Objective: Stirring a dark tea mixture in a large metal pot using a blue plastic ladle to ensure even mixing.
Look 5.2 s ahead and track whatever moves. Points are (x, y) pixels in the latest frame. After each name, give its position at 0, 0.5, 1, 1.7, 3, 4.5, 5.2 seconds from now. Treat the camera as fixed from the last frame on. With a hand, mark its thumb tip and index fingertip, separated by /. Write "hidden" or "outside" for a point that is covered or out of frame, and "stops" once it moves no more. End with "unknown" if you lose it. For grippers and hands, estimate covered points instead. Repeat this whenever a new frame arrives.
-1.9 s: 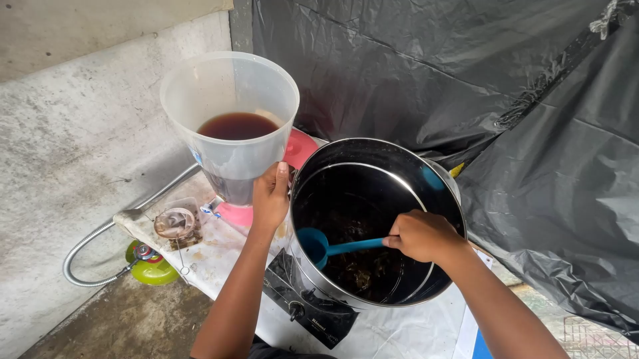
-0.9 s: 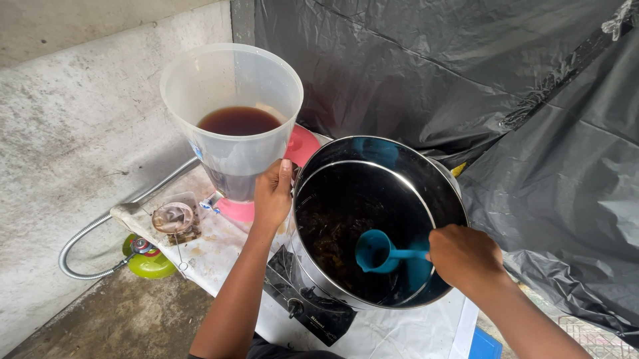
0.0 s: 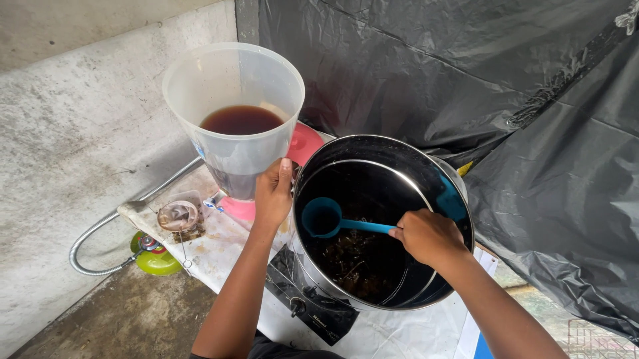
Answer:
blue plastic ladle: (343, 223) (385, 237) (368, 271) (346, 217) (339, 248) (377, 225) (372, 207)
right hand: (393, 234)/(402, 244) (430, 242)/(440, 256) (423, 262)/(440, 274) (392, 233)/(403, 247) (395, 251)/(403, 253) (432, 250)/(444, 258) (440, 238)/(441, 228)

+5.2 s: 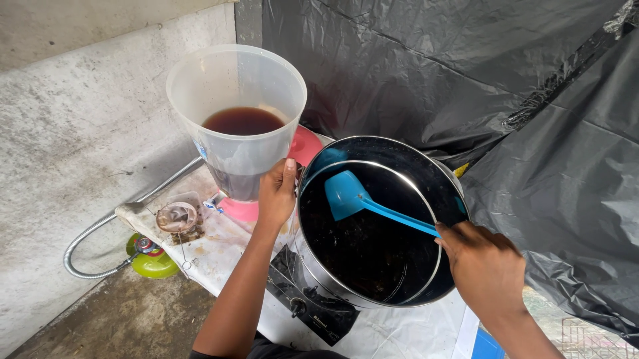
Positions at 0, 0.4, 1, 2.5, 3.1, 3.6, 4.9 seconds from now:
blue plastic ladle: (373, 206) (371, 216) (345, 234) (357, 257) (381, 228) (384, 266) (391, 260)
right hand: (441, 236)/(441, 227) (436, 243)/(444, 246) (406, 245)/(411, 263) (420, 253)/(430, 271) (428, 234)/(433, 255) (430, 260)/(451, 278) (428, 263)/(438, 276)

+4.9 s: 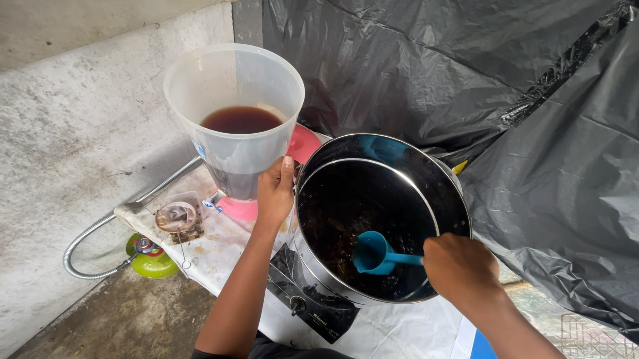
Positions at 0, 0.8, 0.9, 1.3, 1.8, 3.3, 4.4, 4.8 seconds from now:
blue plastic ladle: (390, 257) (353, 222) (364, 222) (391, 252) (348, 253) (378, 240) (383, 217) (383, 210)
right hand: (427, 260)/(438, 273) (399, 231)/(410, 247) (407, 231)/(419, 249) (427, 255)/(439, 268) (400, 251)/(420, 270) (422, 251)/(420, 264) (431, 242)/(442, 254) (432, 238)/(444, 253)

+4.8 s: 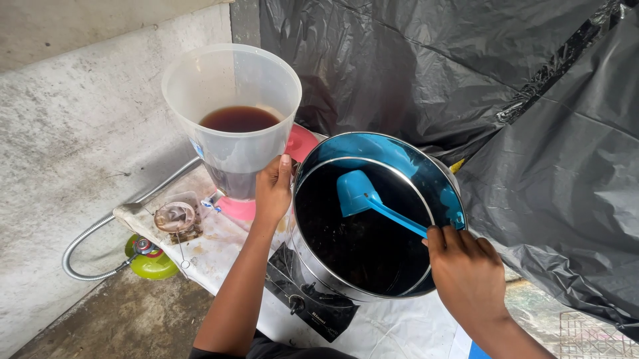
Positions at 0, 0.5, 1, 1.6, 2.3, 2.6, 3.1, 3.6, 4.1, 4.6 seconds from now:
blue plastic ladle: (379, 207) (358, 210) (337, 233) (367, 216) (372, 253) (346, 247) (345, 215) (386, 228) (373, 258) (348, 214)
right hand: (429, 234)/(440, 249) (416, 240)/(430, 246) (390, 246)/(394, 247) (404, 238)/(411, 235) (412, 263)/(427, 272) (390, 257)/(409, 265) (387, 233)/(400, 241) (427, 238)/(436, 255) (417, 266)/(436, 273) (394, 233)/(404, 239)

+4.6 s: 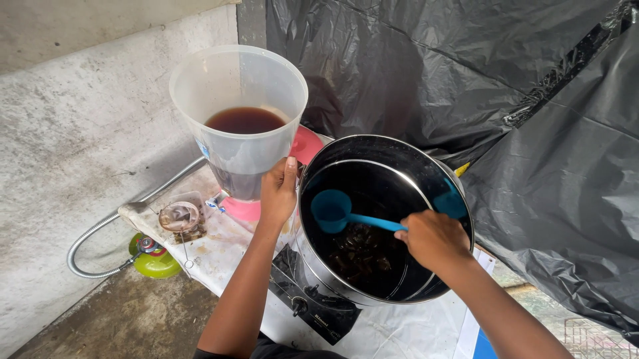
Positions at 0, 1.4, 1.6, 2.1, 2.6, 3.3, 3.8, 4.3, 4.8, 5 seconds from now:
blue plastic ladle: (352, 217) (348, 225) (365, 216) (395, 248) (351, 251) (379, 226) (390, 260) (385, 221) (376, 205) (377, 204)
right hand: (399, 237)/(409, 243) (397, 243)/(407, 252) (406, 236)/(418, 247) (448, 263)/(435, 272) (398, 265)/(416, 274) (421, 240)/(427, 252) (445, 269)/(431, 281) (451, 250)/(442, 264) (455, 245)/(431, 223) (461, 245)/(435, 222)

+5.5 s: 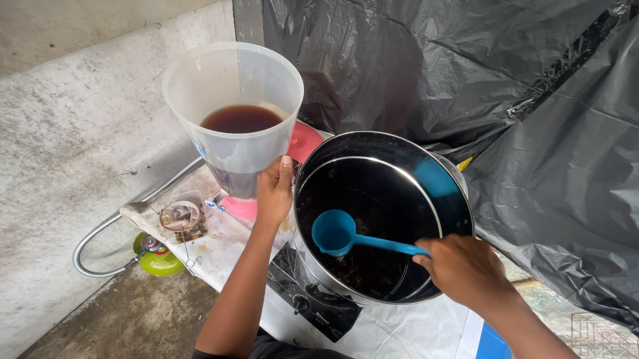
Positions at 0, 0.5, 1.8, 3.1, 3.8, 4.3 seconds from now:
blue plastic ladle: (360, 239) (339, 225) (356, 257) (388, 259) (341, 219) (392, 232)
right hand: (419, 258)/(421, 259) (398, 238)/(402, 237) (409, 260)/(423, 269) (440, 262)/(441, 274) (391, 234)/(403, 243) (444, 252)/(436, 265)

